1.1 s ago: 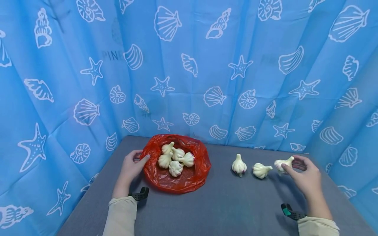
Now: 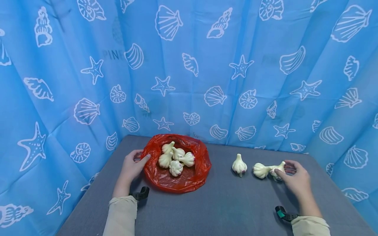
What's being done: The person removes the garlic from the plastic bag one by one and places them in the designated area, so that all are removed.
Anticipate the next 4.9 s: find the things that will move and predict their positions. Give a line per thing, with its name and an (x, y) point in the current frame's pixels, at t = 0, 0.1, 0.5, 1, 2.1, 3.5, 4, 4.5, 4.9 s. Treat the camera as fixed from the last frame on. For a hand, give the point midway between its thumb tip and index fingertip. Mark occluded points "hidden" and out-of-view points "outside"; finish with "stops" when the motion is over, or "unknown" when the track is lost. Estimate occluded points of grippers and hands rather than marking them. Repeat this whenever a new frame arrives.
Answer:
right hand: (284, 166) (284, 166) (284, 166) (284, 166) (286, 162) (270, 152) (252, 154) (229, 155) (213, 156)

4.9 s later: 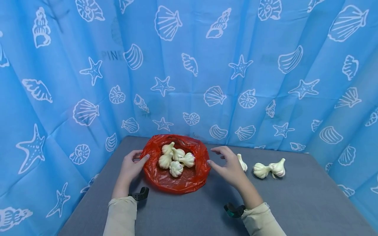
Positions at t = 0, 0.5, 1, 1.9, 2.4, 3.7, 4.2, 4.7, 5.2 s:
right hand: (213, 157) (197, 158) (189, 159) (187, 160) (187, 161) (186, 160) (185, 157) (188, 156) (197, 156)

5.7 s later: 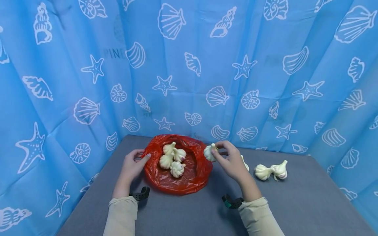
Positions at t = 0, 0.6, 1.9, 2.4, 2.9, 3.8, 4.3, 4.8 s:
white garlic bulb: (211, 153) (222, 156) (221, 163) (222, 164) (219, 161) stops
right hand: (215, 149) (226, 151) (224, 158) (225, 159) (225, 161) (224, 159) (222, 156) (215, 156)

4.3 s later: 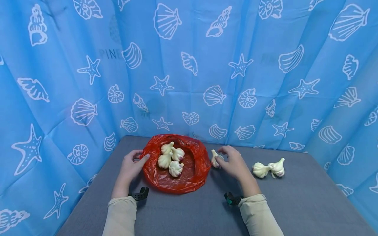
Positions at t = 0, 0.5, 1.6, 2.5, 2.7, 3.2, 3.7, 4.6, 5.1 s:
right hand: (220, 155) (213, 155) (192, 164) (180, 166) (180, 165) (179, 167) (179, 170) stops

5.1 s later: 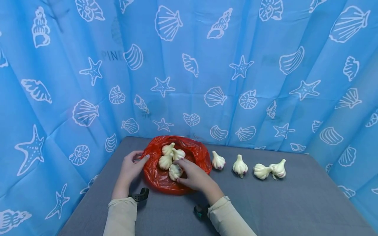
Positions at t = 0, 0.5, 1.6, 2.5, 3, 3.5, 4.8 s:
white garlic bulb: (175, 172) (174, 170) (174, 167) (176, 166) (178, 164) (193, 168) (222, 173)
right hand: (178, 172) (177, 171) (175, 166) (176, 166) (179, 164) (196, 169) (221, 175)

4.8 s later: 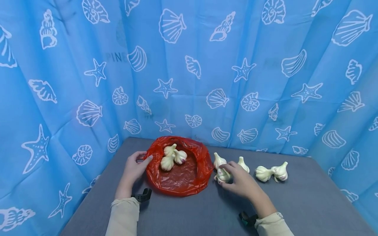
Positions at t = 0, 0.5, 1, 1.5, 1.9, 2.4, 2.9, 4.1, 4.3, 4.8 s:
right hand: (223, 176) (224, 177) (224, 178) (223, 178) (223, 177) (222, 175) (215, 173) (183, 156) (180, 153) (178, 152)

